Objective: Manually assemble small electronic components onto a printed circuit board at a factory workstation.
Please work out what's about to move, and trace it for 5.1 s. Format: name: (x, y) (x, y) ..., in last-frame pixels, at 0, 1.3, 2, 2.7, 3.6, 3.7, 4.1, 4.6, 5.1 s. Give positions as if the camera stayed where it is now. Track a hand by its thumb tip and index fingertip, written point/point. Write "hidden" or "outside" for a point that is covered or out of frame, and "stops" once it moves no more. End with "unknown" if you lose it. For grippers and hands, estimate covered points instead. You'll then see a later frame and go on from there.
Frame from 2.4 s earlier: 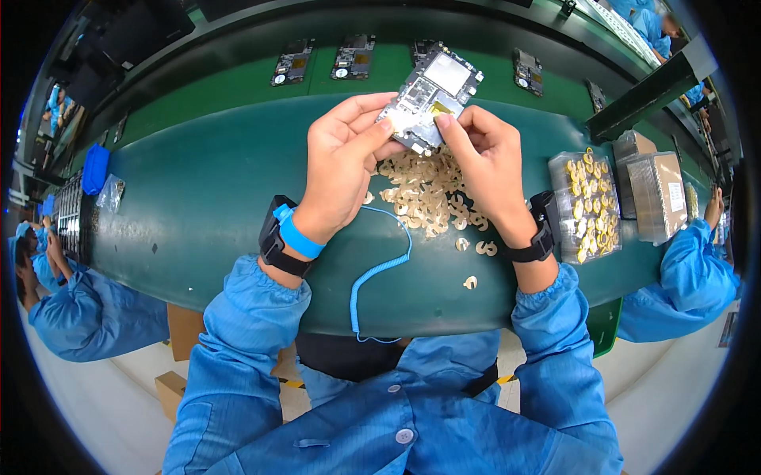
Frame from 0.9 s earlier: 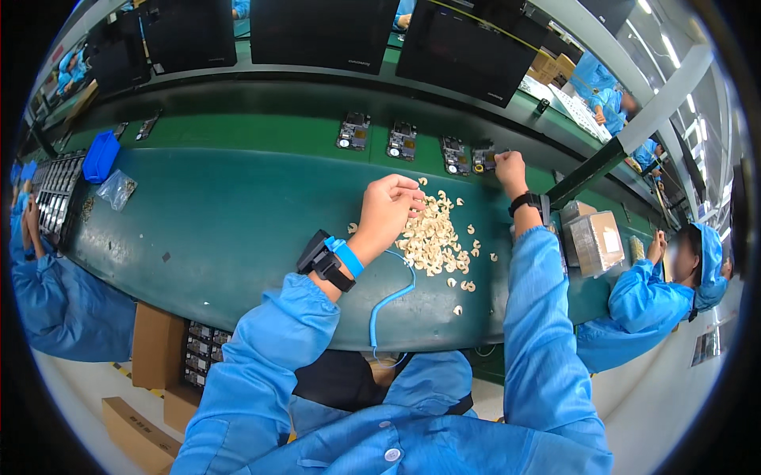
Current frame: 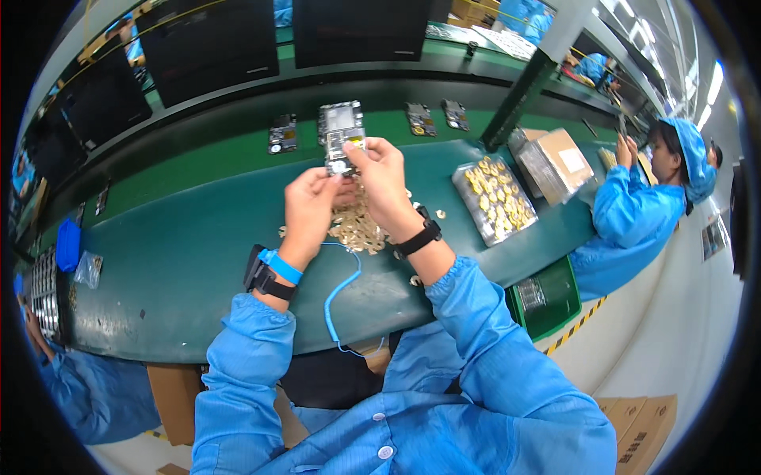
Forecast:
black circuit board with silver shield: (342, 137) (356, 155) (341, 147) (358, 155) stops
small yellow adhesive ring: hidden (372, 166) (341, 178) (347, 184) (349, 176) (345, 176) (339, 173) (345, 179) (347, 177)
right hand: (349, 145)/(352, 144) (388, 167)/(385, 161) (354, 182)/(353, 177) (357, 187)/(357, 187) (358, 184)/(358, 182) (355, 185)/(356, 183) (364, 179)/(376, 182) (361, 180)/(356, 172) (355, 178)/(357, 173)

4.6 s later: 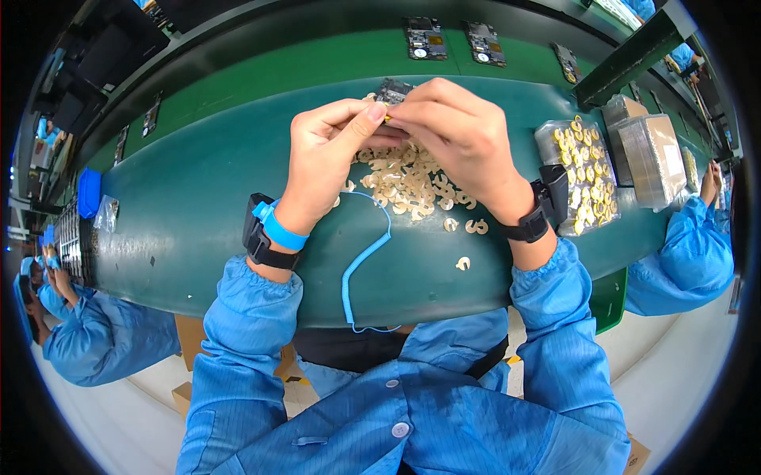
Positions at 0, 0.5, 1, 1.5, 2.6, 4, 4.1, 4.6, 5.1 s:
black circuit board with silver shield: (396, 101) (392, 97) (389, 99) (418, 100) (420, 87) (410, 76) (408, 78) (398, 76) (401, 76)
small yellow adhesive ring: (384, 115) (388, 111) (394, 107) (398, 105) (395, 122) (379, 113) (377, 113) (369, 113) (375, 112)
left hand: (374, 107)/(394, 110) (383, 114)/(396, 109) (387, 117)/(401, 104) (392, 128)/(385, 83) (389, 121)/(399, 95) (379, 112)/(387, 90) (377, 112)/(386, 90) (364, 103)/(371, 87) (366, 105)/(372, 90)
right hand: (408, 119)/(401, 108) (399, 115)/(405, 107) (409, 106)/(411, 101) (414, 104)/(416, 102) (409, 116)/(415, 114) (398, 117)/(396, 107) (397, 117)/(395, 106) (396, 122)/(383, 105) (399, 121)/(386, 107)

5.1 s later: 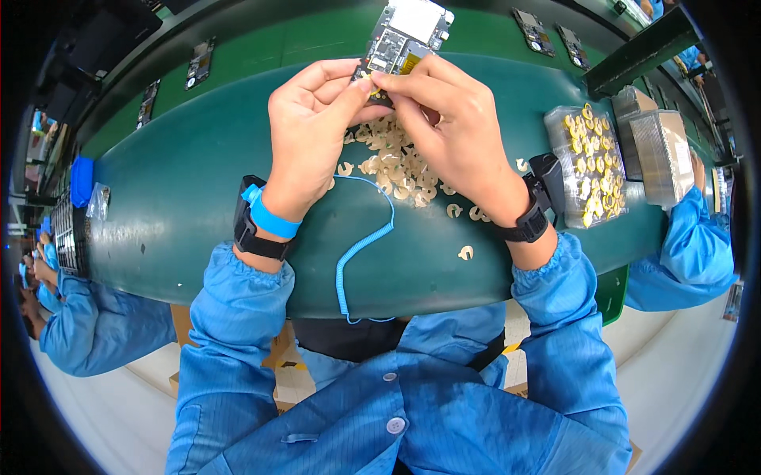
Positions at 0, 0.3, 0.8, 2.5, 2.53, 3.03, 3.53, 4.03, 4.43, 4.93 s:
black circuit board with silver shield: (403, 47) (401, 54) (396, 49) outside stops
black circuit board with silver shield: (534, 32) (534, 32) (534, 32) (557, 31) (558, 31) (444, 42) (436, 58) (388, 47) (395, 52) (398, 59)
small yellow adhesive ring: (372, 85) (371, 89) (368, 81) (464, 15) stops
right hand: (399, 96)/(385, 81) (402, 95)/(390, 83) (400, 89)/(398, 77) (559, 39)/(575, 39) (559, 38)/(575, 38) (452, 84)/(457, 70) (450, 102)/(450, 91) (573, 135)/(582, 124) (590, 127)/(590, 121) (586, 136)/(590, 127)

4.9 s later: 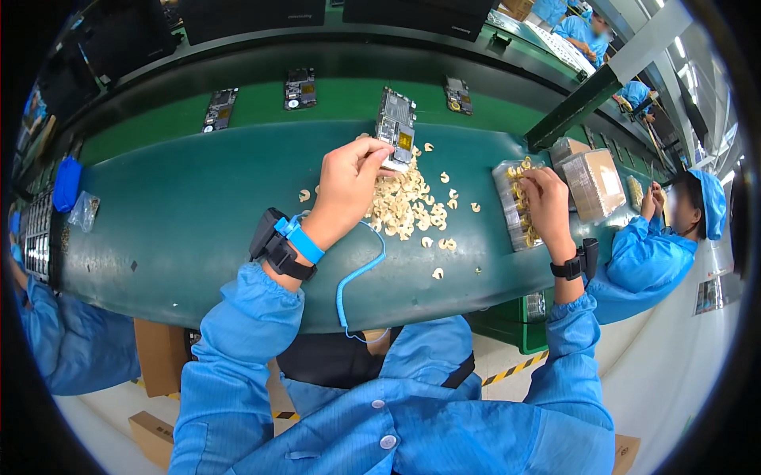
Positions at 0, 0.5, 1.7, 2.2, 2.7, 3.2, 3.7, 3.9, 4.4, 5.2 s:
black circuit board with silver shield: (396, 128) (382, 108) (387, 123) (387, 128) (390, 134) (391, 130) (398, 120) (401, 117) stops
small yellow adhesive ring: (521, 176) (398, 142) (383, 148) (382, 148) (386, 148) (391, 149) (387, 151) stops
left hand: (386, 150)/(395, 150) (384, 150)/(388, 145) (377, 153)/(380, 153) (376, 147)/(380, 147) (377, 143)/(386, 146) (380, 148)/(383, 130) stops
right hand: (524, 181)/(527, 175) (403, 149)/(402, 143) (390, 161)/(391, 157) (403, 154)/(405, 146) (399, 157)/(398, 148) (401, 150)/(400, 149) (400, 150)/(397, 152) (398, 151)/(395, 153) stops

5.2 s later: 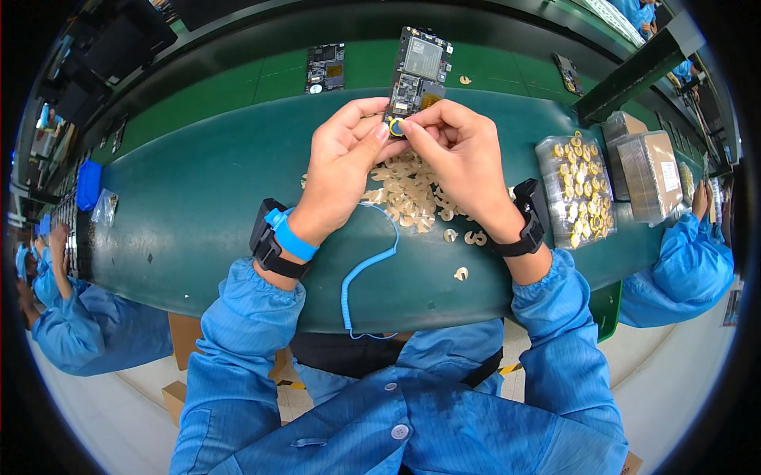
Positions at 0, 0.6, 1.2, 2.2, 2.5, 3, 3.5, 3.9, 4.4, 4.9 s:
black circuit board with silver shield: (419, 81) (418, 80) (408, 82) (412, 79) (418, 80) (413, 77) (400, 80) (416, 90) (421, 99) (419, 99)
right hand: (408, 128)/(413, 129) (408, 130)/(413, 124) (405, 139)/(404, 129) (399, 133)/(406, 120) (402, 133)/(408, 124) (401, 133)/(408, 126) (405, 132)/(408, 114) (414, 125)/(411, 117) (412, 130)/(409, 119) (408, 124)/(408, 112)

